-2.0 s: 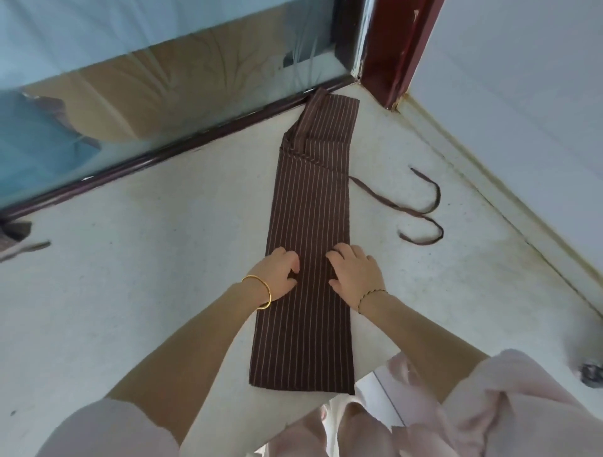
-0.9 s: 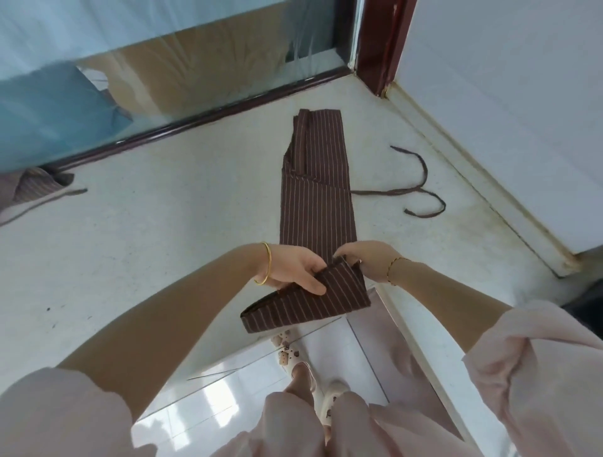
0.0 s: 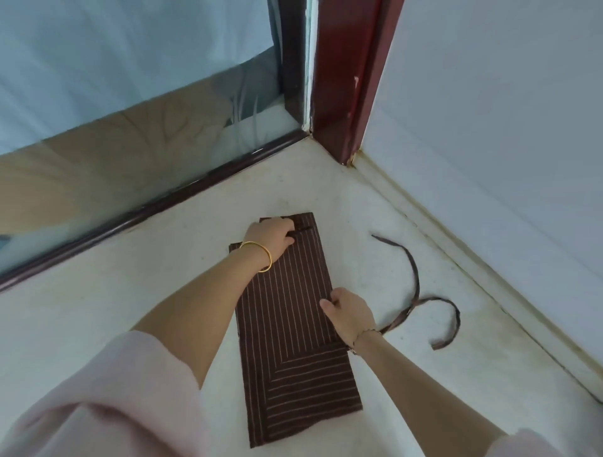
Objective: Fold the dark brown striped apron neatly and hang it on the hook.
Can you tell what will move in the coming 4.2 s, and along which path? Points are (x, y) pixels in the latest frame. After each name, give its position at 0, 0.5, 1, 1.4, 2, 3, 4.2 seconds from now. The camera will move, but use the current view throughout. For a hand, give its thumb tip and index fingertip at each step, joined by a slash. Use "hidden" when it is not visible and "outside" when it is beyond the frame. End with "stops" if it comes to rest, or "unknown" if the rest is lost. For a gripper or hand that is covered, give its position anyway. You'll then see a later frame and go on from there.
dark brown striped apron: (290, 325) (297, 307) (297, 307) (295, 304) (293, 300) (291, 296) (284, 298)
left hand: (293, 234)/(291, 231) (307, 214)/(306, 207) (299, 229)/(297, 220) (299, 266)/(296, 245) (295, 337)/(292, 309) (282, 381)/(282, 376) (258, 261)/(245, 244)
right hand: (323, 295)/(327, 300) (326, 285)/(332, 293) (325, 281)/(333, 288) (334, 309)/(330, 301) (323, 387)/(319, 352) (356, 309)/(321, 290) (321, 296)/(332, 306)

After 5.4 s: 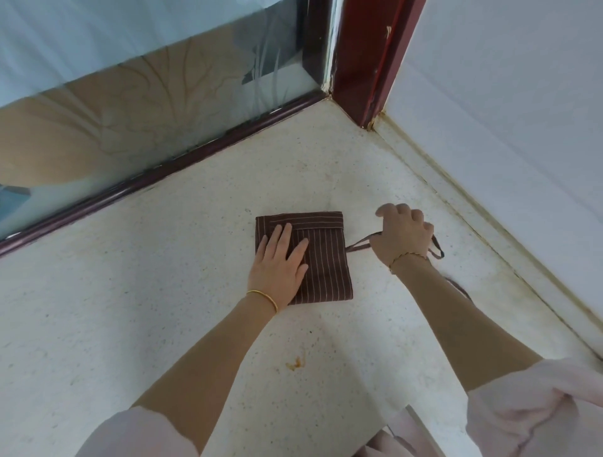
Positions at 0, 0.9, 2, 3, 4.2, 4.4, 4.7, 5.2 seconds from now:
dark brown striped apron: (304, 257) (306, 245) (310, 274) (307, 290) (298, 296) (302, 290) (303, 290) (295, 293)
left hand: (303, 262)/(303, 237) (289, 229)/(285, 197) (284, 256)/(285, 230) (285, 308)/(285, 294) (287, 293)/(275, 276) (303, 313)/(297, 287) (304, 304)/(303, 269) (278, 312)/(267, 287)
right hand: (384, 235)/(379, 214) (323, 205)/(320, 206) (315, 233)/(319, 225) (335, 292)/(339, 284) (315, 265)/(325, 259) (322, 259)/(332, 251) (340, 289)/(325, 279) (316, 292)/(310, 260)

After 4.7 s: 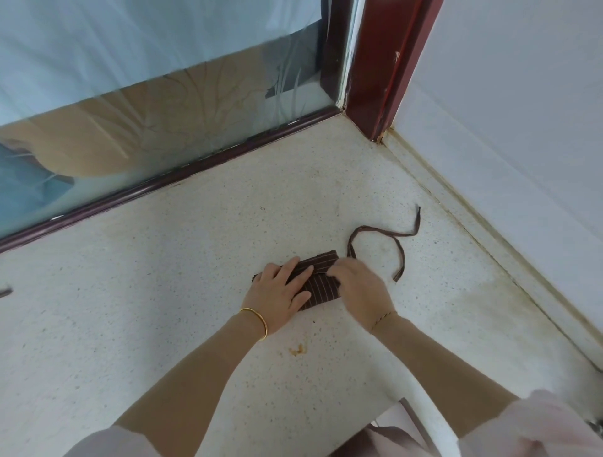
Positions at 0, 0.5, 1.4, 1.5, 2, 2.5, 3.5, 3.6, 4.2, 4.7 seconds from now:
dark brown striped apron: (309, 281) (301, 284) (302, 282) (301, 281) (295, 283) (295, 282) (307, 276) (313, 279) (300, 263) (304, 262)
left hand: (309, 290)/(309, 263) (285, 299)/(276, 278) (283, 318)/(284, 292) (283, 308)/(283, 293) (276, 282)/(271, 278) (268, 274)/(266, 266) (289, 285)/(293, 268) (294, 285)/(298, 269) (308, 262)/(303, 253) (312, 259)/(314, 252)
right hand: (343, 283)/(329, 272) (321, 284)/(317, 255) (336, 303)/(321, 280) (338, 301)/(324, 286) (319, 274)/(323, 265) (317, 272)/(319, 252) (320, 271)/(326, 268) (325, 271)/(331, 271) (356, 208)/(349, 196) (341, 194)/(336, 200)

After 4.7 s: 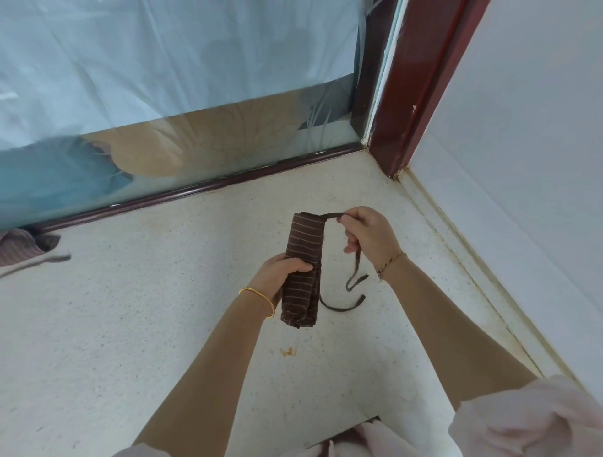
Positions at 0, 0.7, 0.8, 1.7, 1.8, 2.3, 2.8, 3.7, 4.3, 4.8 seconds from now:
dark brown striped apron: (302, 269) (300, 261) (301, 260) (304, 244) (301, 242) (298, 253) (302, 248) (322, 249) (330, 240) (320, 237)
left hand: (309, 268)/(313, 263) (306, 262)/(318, 253) (311, 262)/(323, 250) (302, 246)/(303, 245) (313, 232)/(309, 242) (298, 243)/(287, 244) (303, 240)/(293, 240) (289, 245)/(304, 240) (298, 237)/(315, 230) (305, 232)/(312, 224)
right hand: (343, 217)/(338, 221) (318, 211)/(317, 226) (301, 227)/(307, 245) (303, 261)/(320, 248) (303, 266)/(313, 243) (319, 233)/(317, 241) (320, 227)/(321, 236) (328, 238)/(315, 246) (333, 234)/(318, 238) (321, 233)/(311, 239)

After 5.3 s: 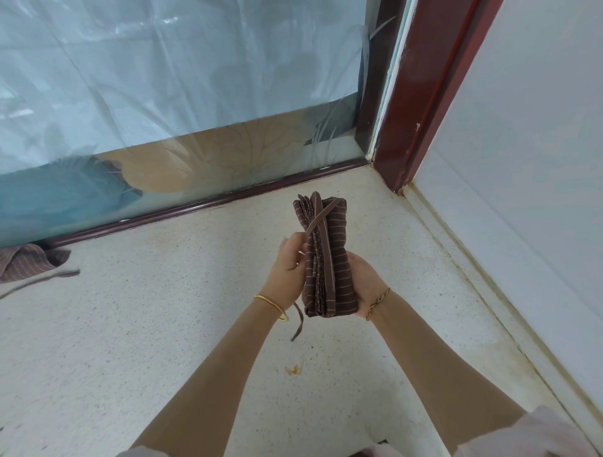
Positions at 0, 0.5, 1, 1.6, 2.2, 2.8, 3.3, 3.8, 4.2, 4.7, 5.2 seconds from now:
dark brown striped apron: (327, 256) (326, 259) (310, 286) (317, 321) (303, 340) (320, 336) (319, 367) (319, 389) (320, 380) (328, 369) (331, 365)
left hand: (311, 250)/(326, 244) (326, 246)/(321, 265) (318, 279)/(303, 279) (323, 325)/(312, 322) (321, 318)/(304, 334) (306, 299)/(323, 296) (321, 335)/(320, 339) (331, 360)/(323, 364) (328, 348)/(325, 349) (336, 336)/(329, 336) (322, 334)/(317, 336)
right hand: (325, 249)/(312, 255) (333, 250)/(320, 254) (337, 289)/(344, 290) (318, 306)/(318, 307) (314, 322)/(313, 321) (318, 303)/(323, 308) (320, 320)/(325, 331) (349, 304)/(349, 293) (323, 335)/(322, 333) (334, 321)/(328, 320) (352, 299)/(341, 319)

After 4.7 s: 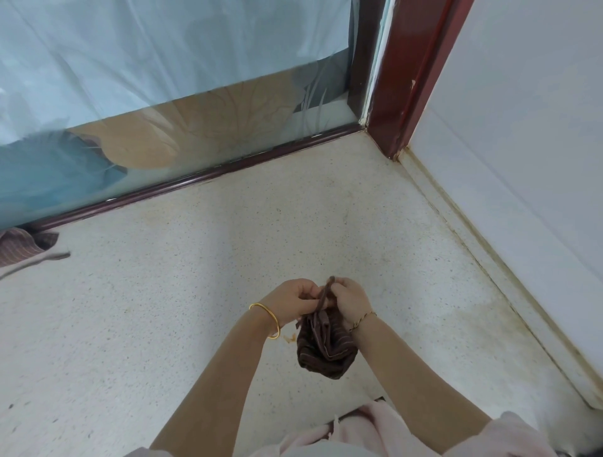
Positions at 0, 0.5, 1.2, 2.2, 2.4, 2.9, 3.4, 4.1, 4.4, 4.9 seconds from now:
dark brown striped apron: (325, 335) (328, 331) (322, 330) (316, 328) (310, 325) (311, 321) (310, 315) (301, 313) (302, 318) (305, 317)
left hand: (332, 303)/(325, 304) (318, 302)/(313, 304) (311, 301)/(301, 295) (308, 294)/(310, 289) (310, 291)/(310, 290) (304, 295)/(303, 294) (306, 299)/(295, 299) (306, 292)/(304, 300) (317, 300)/(319, 294) (312, 287)/(308, 298)
right hand: (329, 289)/(323, 288) (347, 267)/(337, 287) (317, 279)/(333, 316) (314, 301)/(308, 295) (315, 302)/(318, 296) (330, 281)/(333, 288) (318, 283)/(327, 296) (327, 298)/(329, 303) (325, 293)/(326, 299) (340, 278)/(338, 263)

